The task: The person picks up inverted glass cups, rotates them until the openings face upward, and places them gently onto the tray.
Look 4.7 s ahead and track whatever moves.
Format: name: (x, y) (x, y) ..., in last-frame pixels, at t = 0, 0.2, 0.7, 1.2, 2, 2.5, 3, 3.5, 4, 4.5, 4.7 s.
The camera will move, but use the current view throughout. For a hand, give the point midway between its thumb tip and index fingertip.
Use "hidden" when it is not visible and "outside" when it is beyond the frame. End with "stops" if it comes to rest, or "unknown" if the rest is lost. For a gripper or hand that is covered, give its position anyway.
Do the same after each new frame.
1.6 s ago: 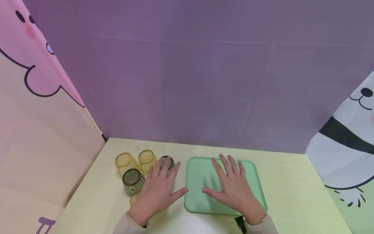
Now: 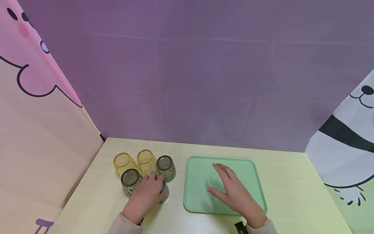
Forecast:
small blue-gray glass: (164, 192) (164, 193) (164, 192) (170, 189) (183, 182) (188, 180) (190, 179) (191, 180) (191, 179) (196, 172) (197, 170)
left hand: (159, 184) (159, 184) (160, 184) (165, 181) (174, 177) (174, 175) (176, 175) (177, 176) (176, 176) (170, 180) (169, 181)
right hand: (205, 175) (205, 175) (206, 175) (206, 174) (205, 175) (203, 176) (199, 177) (197, 176) (197, 174) (198, 169) (199, 167)

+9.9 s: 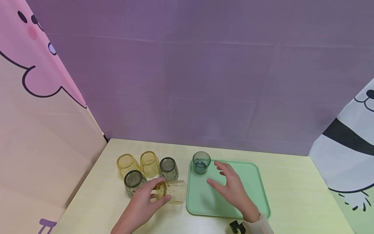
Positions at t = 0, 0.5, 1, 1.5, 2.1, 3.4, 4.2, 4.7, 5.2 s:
small yellow glass: (171, 192) (176, 188) (181, 185) (184, 185) (185, 185) (197, 181) (210, 174) (219, 170) (221, 166)
left hand: (166, 186) (167, 183) (169, 181) (172, 181) (172, 180) (162, 179) (143, 175) (139, 177) (137, 177)
right hand: (205, 170) (201, 172) (197, 175) (192, 178) (191, 180) (198, 176) (205, 170) (213, 165) (215, 161)

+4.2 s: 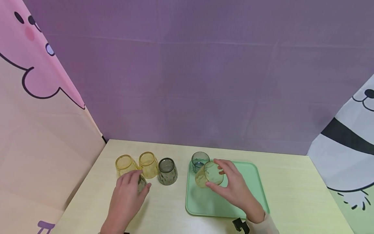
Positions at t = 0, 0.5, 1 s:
small yellow glass: (209, 175) (218, 170) (220, 166)
right hand: (204, 170) (212, 166) (214, 161)

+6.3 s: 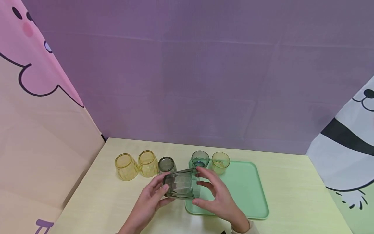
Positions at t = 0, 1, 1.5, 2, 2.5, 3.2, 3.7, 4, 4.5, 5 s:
wide smoky gray glass: (182, 184) (189, 185) (195, 183) (200, 182) (209, 182) (228, 181) (240, 175) (242, 169) (242, 164) (242, 164)
left hand: (165, 176) (169, 180) (169, 181) (165, 180) (163, 173) (163, 164) (164, 161) stops
right hand: (190, 182) (193, 182) (197, 179) (199, 179) (205, 178) (221, 177) (232, 170) (234, 164) (235, 159) (234, 158)

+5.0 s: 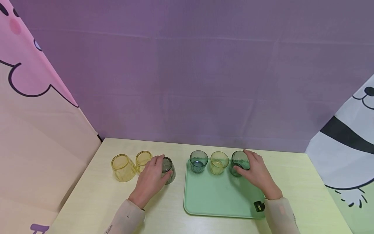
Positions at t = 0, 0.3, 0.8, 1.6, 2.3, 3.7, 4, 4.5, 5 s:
tall smoky gray glass: (167, 170) (167, 170) (166, 173) (171, 179) (176, 183) (178, 179) (179, 178) (181, 179) (182, 180)
left hand: (163, 162) (163, 162) (163, 164) (164, 169) (166, 172) (163, 170) (163, 169) (165, 169) (167, 172)
right hand: (233, 158) (233, 157) (233, 159) (225, 168) (216, 174) (199, 178) (194, 176) (189, 177) (189, 178)

